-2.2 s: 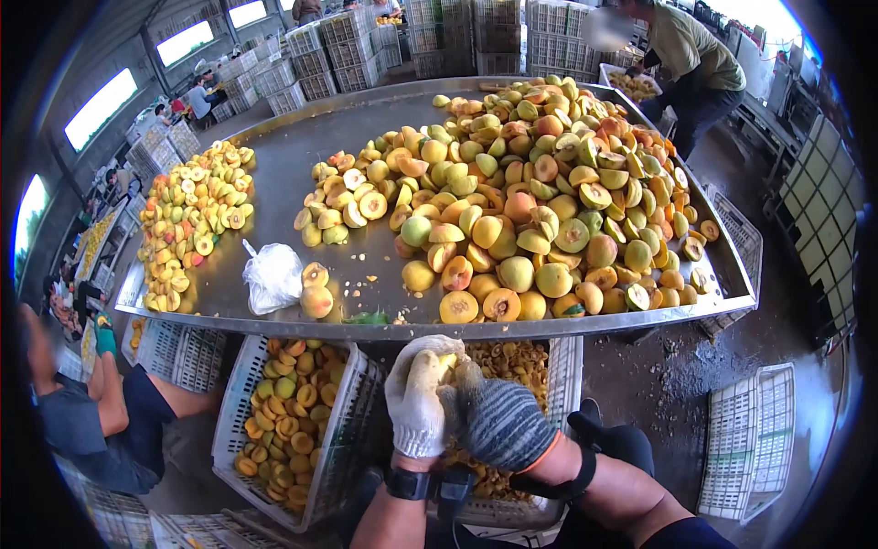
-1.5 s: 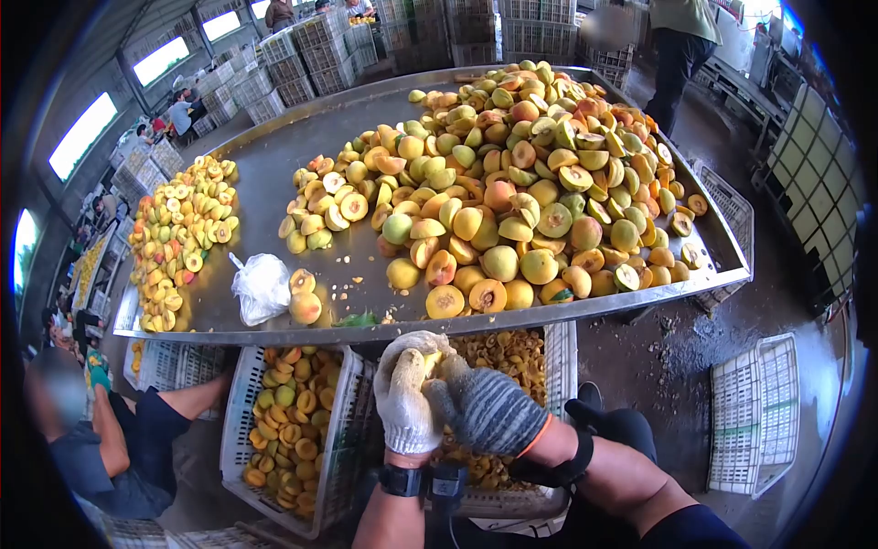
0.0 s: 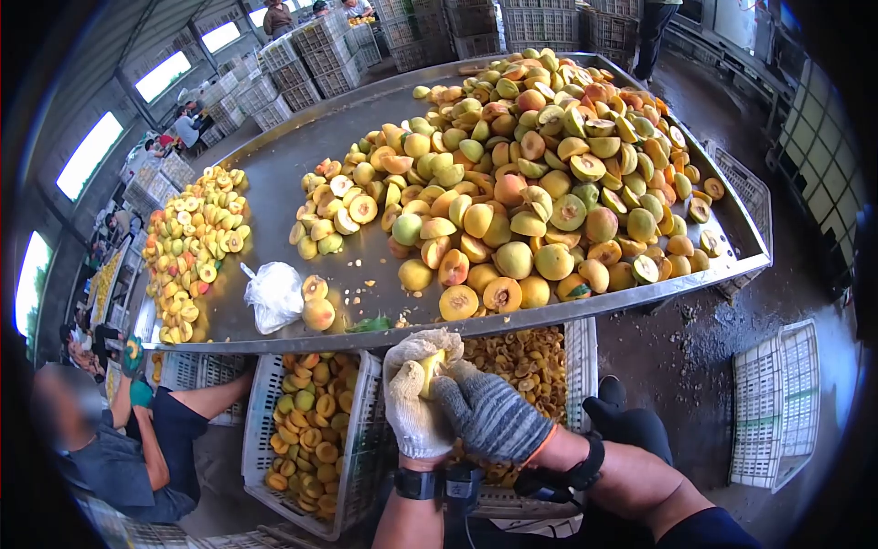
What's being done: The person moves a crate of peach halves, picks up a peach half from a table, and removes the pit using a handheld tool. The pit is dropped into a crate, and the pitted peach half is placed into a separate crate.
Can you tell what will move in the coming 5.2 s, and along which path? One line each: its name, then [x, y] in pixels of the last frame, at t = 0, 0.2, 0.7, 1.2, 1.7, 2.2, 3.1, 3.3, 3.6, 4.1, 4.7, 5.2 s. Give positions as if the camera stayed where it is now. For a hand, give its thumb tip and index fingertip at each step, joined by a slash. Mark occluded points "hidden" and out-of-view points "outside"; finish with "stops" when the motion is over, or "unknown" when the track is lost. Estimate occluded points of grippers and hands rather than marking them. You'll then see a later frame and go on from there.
pale yellow peach half: [429, 369] [431, 381] [449, 373] [451, 375] [450, 382] [438, 379] [447, 365] [450, 365] [445, 366] stops
handheld pitting tool: hidden hidden [465, 375] [460, 380] [456, 384] [452, 388] [473, 391] [472, 375] hidden hidden hidden hidden
left hand: [409, 364]/[424, 349] [417, 373]/[429, 362] [430, 361]/[442, 349] [437, 362]/[452, 352] [431, 369]/[450, 360] [416, 361]/[433, 360] [397, 342]/[447, 327] [409, 344]/[445, 324] [404, 345]/[446, 332] [392, 344]/[440, 337] [393, 342]/[442, 336] [400, 347]/[449, 345]
right hand: [436, 405]/[435, 389] [444, 395]/[446, 396] [465, 392]/[474, 372] [461, 401]/[474, 388] [457, 390]/[459, 388] [453, 404]/[469, 392] [477, 408]/[478, 400] [477, 391]/[478, 364] [468, 393]/[473, 370] [459, 394]/[467, 373] [456, 393]/[471, 373] [451, 401]/[466, 381]

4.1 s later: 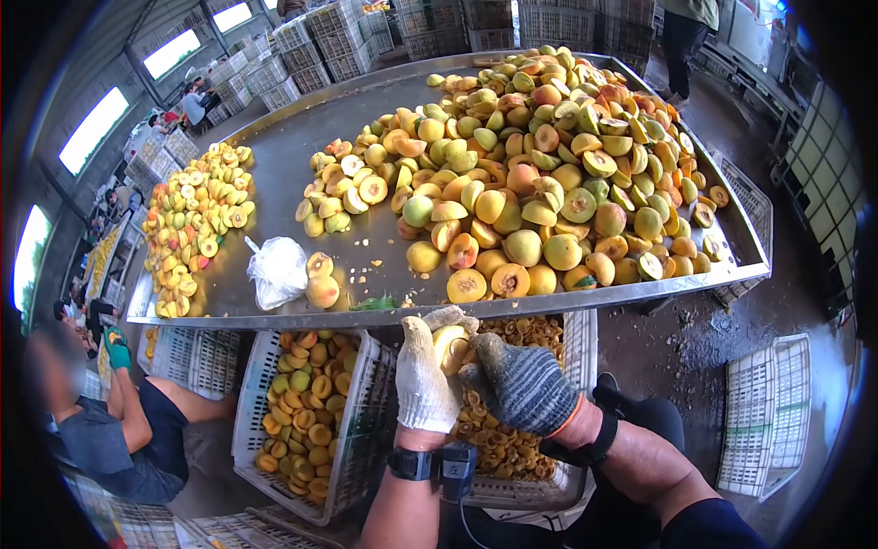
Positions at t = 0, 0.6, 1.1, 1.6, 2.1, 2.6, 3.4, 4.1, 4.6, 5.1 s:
pale yellow peach half: [450, 347] [450, 345] [450, 346] [470, 348] [419, 347] [428, 365] hidden hidden hidden hidden
orange peach half with dark center: [510, 281] [510, 281] [510, 281] [510, 281] [510, 281] [510, 281] [510, 281] [529, 313] [549, 349] [494, 348]
handheld pitting tool: hidden hidden hidden hidden hidden hidden hidden hidden [587, 318] [536, 333]
left hand: [404, 319]/[451, 316] [405, 318]/[453, 316] [413, 322]/[460, 324] [447, 326]/[476, 320] [386, 315]/[418, 313] [431, 367]/[442, 337] [294, 365]/[278, 349] [536, 281]/[503, 265] [564, 362]/[569, 293] [505, 377]/[490, 316]
right hand: [468, 374]/[477, 353] [465, 374]/[480, 354] [459, 382]/[474, 362] [471, 376]/[475, 374] [453, 423]/[458, 399] [490, 413]/[470, 396] [493, 423]/[500, 407] [554, 393]/[558, 376] [574, 329]/[550, 334] [510, 347]/[494, 358]

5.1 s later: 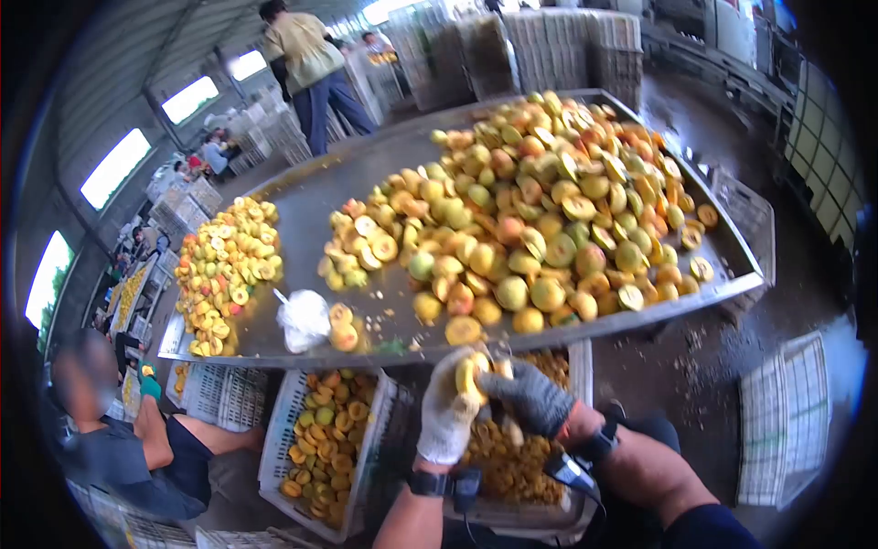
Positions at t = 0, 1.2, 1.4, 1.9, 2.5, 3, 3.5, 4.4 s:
orange peach half with dark center: [471, 377] [431, 378] [436, 381] [436, 378] [441, 378] [453, 384] [457, 379] [481, 382]
handheld pitting tool: [502, 365] [454, 385] [450, 386] [446, 385] hidden hidden hidden hidden
left hand: [471, 398]/[468, 353] [401, 365]/[430, 348] [407, 367]/[432, 349] [407, 367]/[431, 353] [416, 366]/[436, 358] [435, 366]/[460, 368] [439, 367]/[464, 366] [481, 386]/[480, 362]
right hand: [478, 376]/[471, 386] [455, 404]/[457, 367] [449, 406]/[457, 377] [442, 405]/[454, 377] [445, 413]/[458, 400] [459, 409]/[458, 401] [463, 403]/[468, 392] [486, 414]/[484, 403]

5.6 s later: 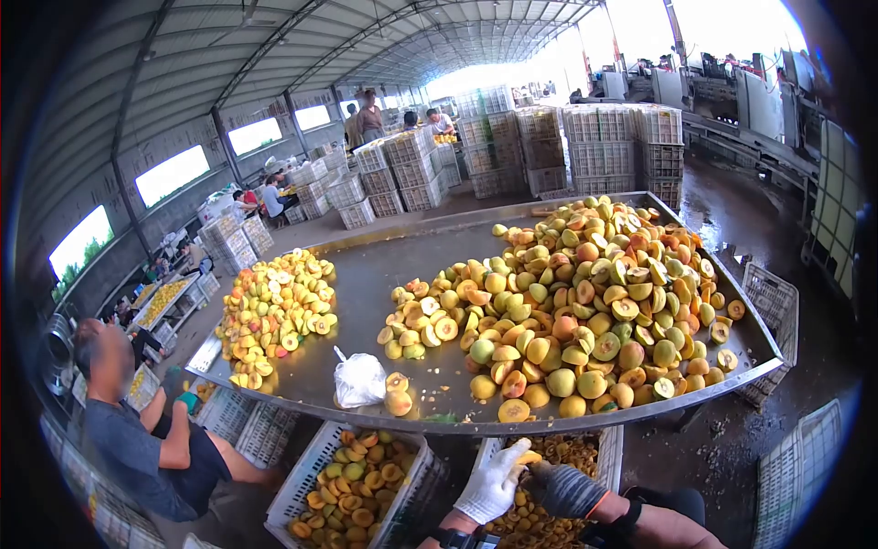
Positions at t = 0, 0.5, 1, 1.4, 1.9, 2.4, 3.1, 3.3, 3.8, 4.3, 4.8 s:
yellow-orange peach half: [513, 410] [513, 410] [513, 410] [513, 410] [513, 410] [513, 410] [520, 397] [560, 438] [522, 456] [488, 451] [492, 447]
handheld pitting tool: hidden hidden hidden [543, 482] hidden hidden hidden [603, 429] [550, 446] [518, 454] [504, 450]
left hand: [520, 467]/[528, 442] [527, 477]/[541, 451] [528, 476]/[539, 451] [529, 475]/[533, 451] [501, 461]/[510, 446] [391, 462]/[369, 439] [531, 409]/[510, 390] [565, 461]/[562, 399] [498, 450]/[521, 431] [460, 439]/[482, 420] [474, 442]/[491, 426]
right hand: [523, 487]/[525, 479] [539, 491]/[536, 482] [538, 491]/[541, 487] [551, 496]/[535, 486] [580, 485]/[581, 480] [575, 482]/[579, 476] [599, 479]/[599, 473] [590, 435]/[588, 446] [537, 457]/[534, 452] [522, 468]/[521, 447] [505, 470]/[511, 450]

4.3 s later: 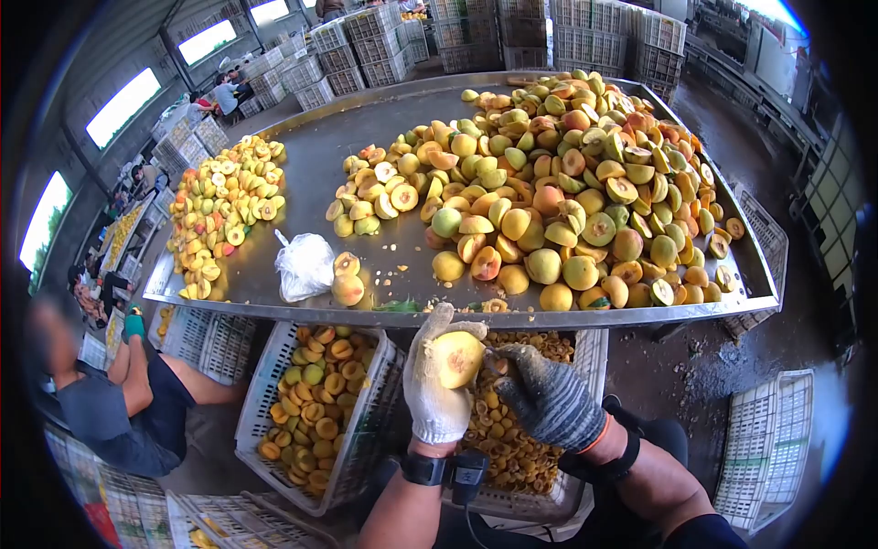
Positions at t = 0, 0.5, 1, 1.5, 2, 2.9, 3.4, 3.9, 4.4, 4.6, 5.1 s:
yellow-orange peach half: [456, 358] [461, 353] [458, 358] [465, 367] [462, 367] [476, 373] [476, 370] [473, 371] [466, 374] [473, 379] [441, 372]
handheld pitting tool: [497, 365] [477, 357] [470, 372] [508, 410] [502, 416] [521, 415] [511, 415] [514, 420] [505, 420] [488, 389] hidden
left hand: [417, 342]/[447, 314] [436, 348]/[459, 323] [437, 354]/[459, 336] [430, 346]/[471, 328] [434, 350]/[468, 343] [453, 360]/[487, 347] [452, 348]/[485, 330] [456, 365]/[486, 350] [448, 369]/[475, 352] [455, 361]/[482, 357] [414, 340]/[462, 345]
right hand: [501, 385]/[500, 355] [479, 386]/[486, 357] [468, 394]/[480, 384] [481, 380]/[480, 400] [474, 386]/[467, 401] [500, 373]/[477, 396] [485, 390]/[477, 401] [498, 375]/[475, 395] [481, 401]/[462, 403] [487, 406]/[491, 393] [520, 425]/[497, 381]

